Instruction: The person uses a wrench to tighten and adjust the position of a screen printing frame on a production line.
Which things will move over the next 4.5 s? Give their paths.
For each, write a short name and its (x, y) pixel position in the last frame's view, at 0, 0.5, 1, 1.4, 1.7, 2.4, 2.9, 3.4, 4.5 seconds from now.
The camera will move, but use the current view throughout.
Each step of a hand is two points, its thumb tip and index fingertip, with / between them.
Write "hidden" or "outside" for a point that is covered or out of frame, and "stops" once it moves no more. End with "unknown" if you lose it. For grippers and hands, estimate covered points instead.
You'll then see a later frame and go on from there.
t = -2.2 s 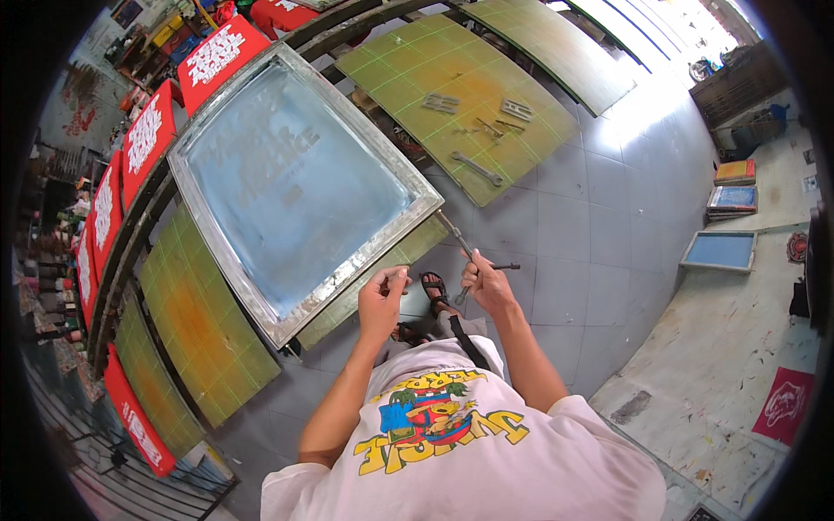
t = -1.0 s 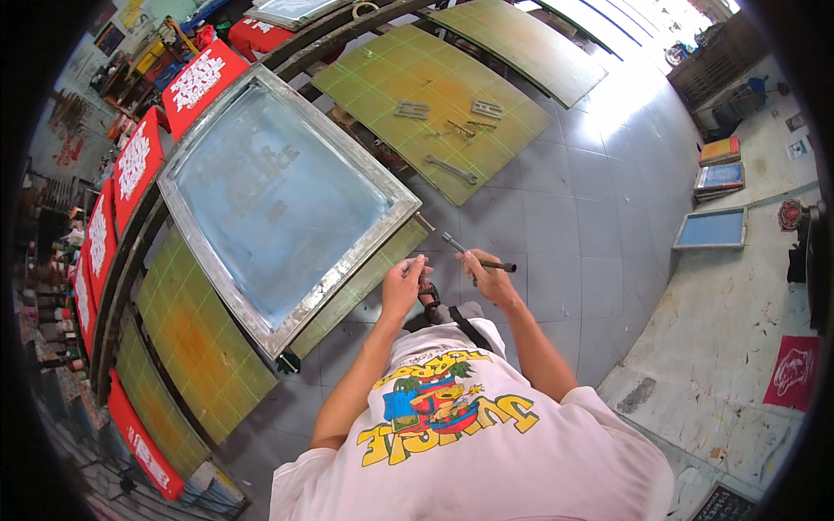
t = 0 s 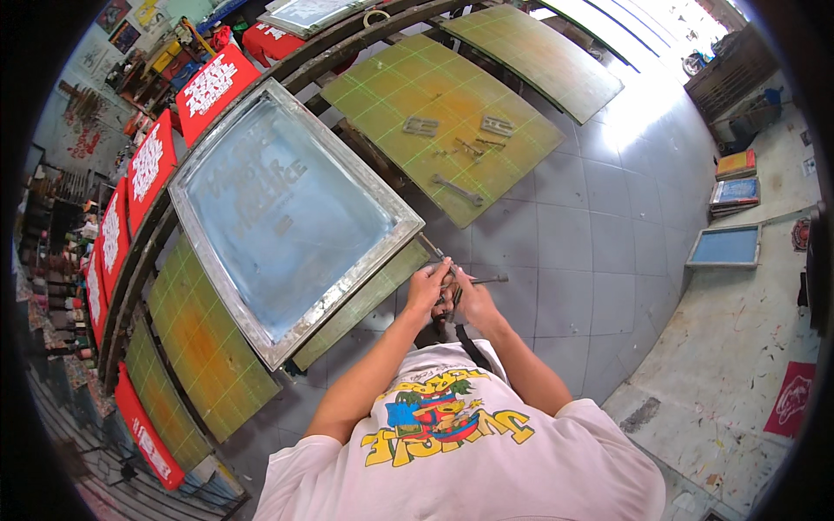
left hand: (449, 260)/(455, 272) (447, 258)/(453, 262) (450, 252)/(460, 260) (402, 260)/(399, 259) (405, 279)/(405, 280) (327, 285)/(316, 290) (330, 295)/(326, 305) (324, 294)/(320, 302) (460, 257)/(464, 267)
right hand: (457, 271)/(444, 280) (455, 286)/(455, 276) (455, 269)/(460, 283) (455, 276)/(463, 282) (449, 275)/(453, 280) (456, 268)/(463, 276) (459, 269)/(458, 276) (458, 274)/(460, 282) (467, 276)/(465, 271)

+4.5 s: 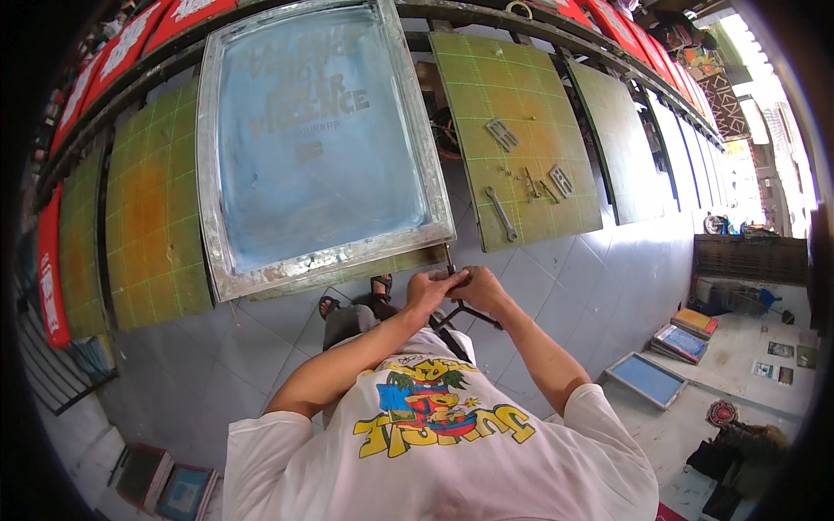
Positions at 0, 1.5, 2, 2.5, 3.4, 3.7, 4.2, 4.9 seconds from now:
Y-shaped socket wrench: (460, 305) (468, 324) (306, 338) (269, 353) (267, 349) (276, 344) (276, 345) (271, 349)
long metal bolt: (447, 255) (513, 185) hidden hidden hidden hidden hidden hidden
left hand: (462, 275)/(455, 282) (525, 197)/(514, 189) (262, 333)/(262, 330) (253, 329)/(256, 321) (262, 313)/(273, 322) stops
right hand: (455, 292)/(453, 285) (471, 314)/(462, 313) (305, 341)/(306, 341) (264, 338)/(261, 347) (258, 333)/(260, 341) (266, 331)/(270, 334) (265, 331)/(270, 334) (259, 334)/(262, 337)

